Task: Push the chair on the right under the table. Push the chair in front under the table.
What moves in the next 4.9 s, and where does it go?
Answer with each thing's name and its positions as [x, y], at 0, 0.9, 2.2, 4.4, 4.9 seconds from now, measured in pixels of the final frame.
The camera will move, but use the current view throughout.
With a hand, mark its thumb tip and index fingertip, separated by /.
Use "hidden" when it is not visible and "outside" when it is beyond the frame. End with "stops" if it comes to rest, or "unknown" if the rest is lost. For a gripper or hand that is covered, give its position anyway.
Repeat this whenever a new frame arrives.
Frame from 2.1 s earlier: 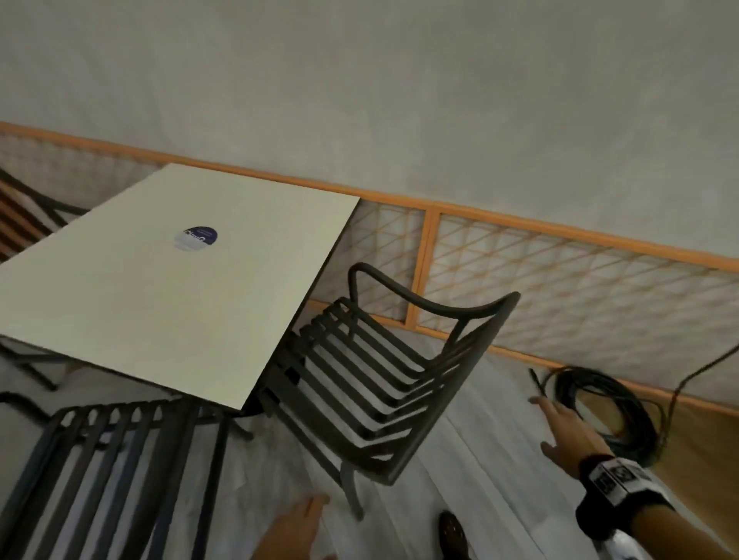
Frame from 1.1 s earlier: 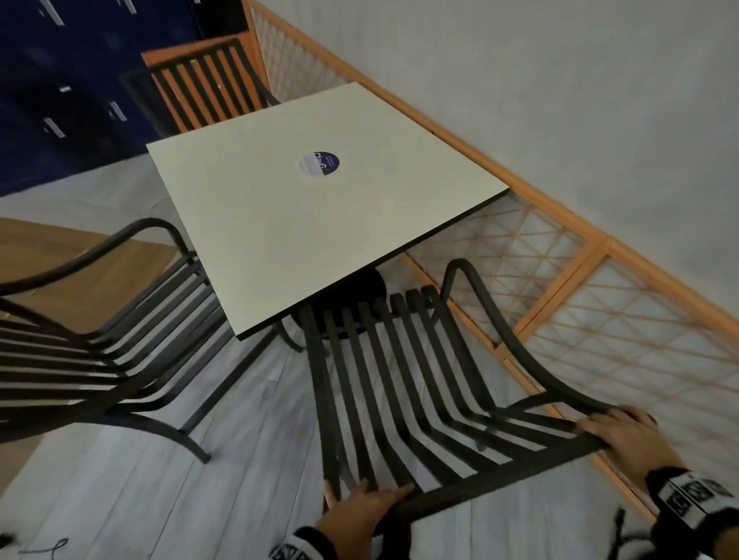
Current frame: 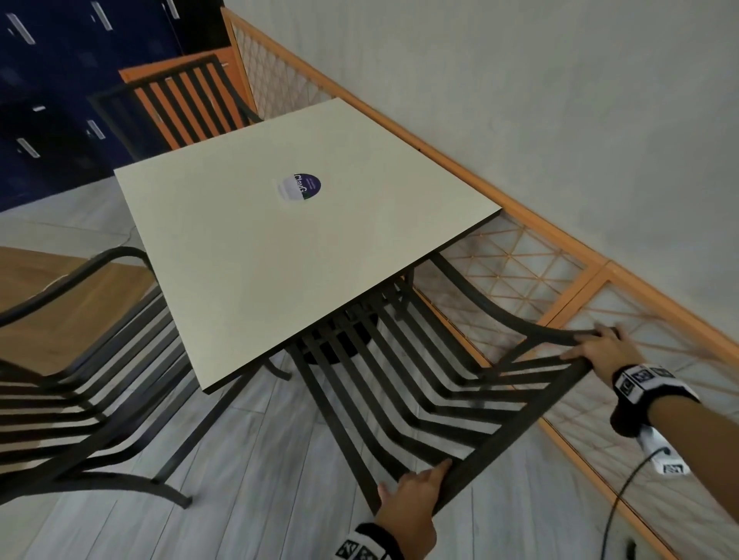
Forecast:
dark slatted metal armchair: [427, 398] [407, 363] [329, 374] stops
dark slatted metal armchair: [92, 398] [92, 398] [92, 398] hidden [114, 349]
left hand: [427, 521]/[454, 460] [407, 449]/[428, 409] unknown
right hand: [578, 360]/[556, 354] [548, 315]/[528, 308] unknown

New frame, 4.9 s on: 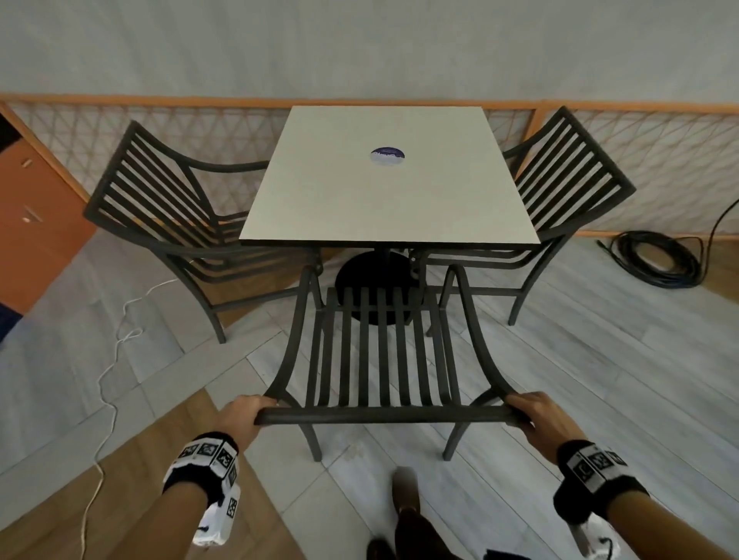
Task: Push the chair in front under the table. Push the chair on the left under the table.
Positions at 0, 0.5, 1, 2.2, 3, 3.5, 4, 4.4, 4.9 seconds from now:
dark slatted metal armchair: [383, 364] [380, 351] [350, 341] stops
dark slatted metal armchair: [194, 217] [194, 217] [194, 217] [194, 217] [180, 198] [178, 198] [195, 184] [213, 177] [208, 164]
left hand: [260, 420]/[279, 409] [264, 393]/[276, 382] [237, 411]/[247, 371] [14, 206]/[28, 199] [118, 150]/[139, 145] [135, 149]/[145, 156] [155, 139]/[168, 144] [186, 139]/[195, 142] [188, 132]/[204, 122]
right hand: [511, 420]/[501, 415] [501, 403]/[492, 399] [408, 370]/[399, 348] [76, 245]/[75, 230] [88, 201]/[111, 184] [94, 194]/[110, 193] [115, 186]/[131, 181] [138, 178]/[151, 173] [143, 159]/[166, 166]

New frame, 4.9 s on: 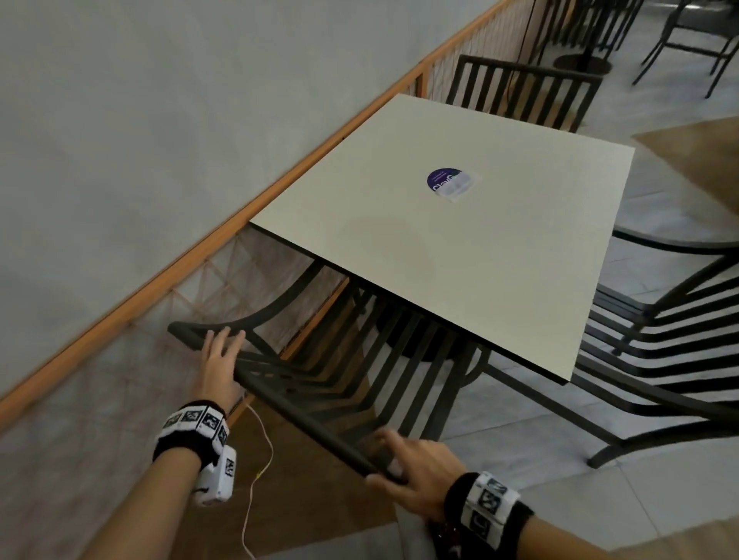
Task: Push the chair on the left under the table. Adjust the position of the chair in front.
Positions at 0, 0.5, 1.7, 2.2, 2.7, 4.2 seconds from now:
dark slatted metal armchair: [652, 346] [652, 346] [652, 346] [652, 346] [652, 346] [695, 332]
left hand: [238, 378]/[244, 338] [279, 389]/[227, 379] [295, 370]/[239, 359] [367, 427]/[345, 407] [625, 434]/[612, 410] outside/[699, 411]
right hand: [367, 475]/[374, 439] [480, 457]/[440, 424] [463, 423]/[433, 404] [588, 428]/[548, 417] outside outside

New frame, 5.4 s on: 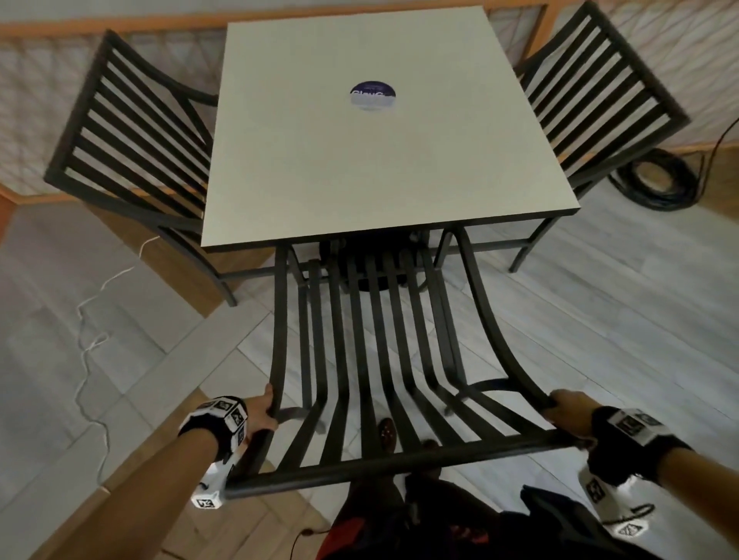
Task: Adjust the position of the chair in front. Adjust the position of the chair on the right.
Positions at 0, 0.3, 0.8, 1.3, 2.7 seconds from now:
dark slatted metal armchair: [583, 127] [583, 127] [583, 127] [583, 127] [570, 118]
dark slatted metal armchair: [381, 387] [384, 378] [366, 360] stops
left hand: [277, 427]/[268, 381] [298, 398]/[287, 379] [504, 297]/[488, 287] [661, 225]/[645, 213] [547, 204]/[546, 191]
right hand: [545, 413]/[550, 413] [551, 392]/[561, 403] [694, 318]/[689, 313] outside [648, 145]/[631, 144]

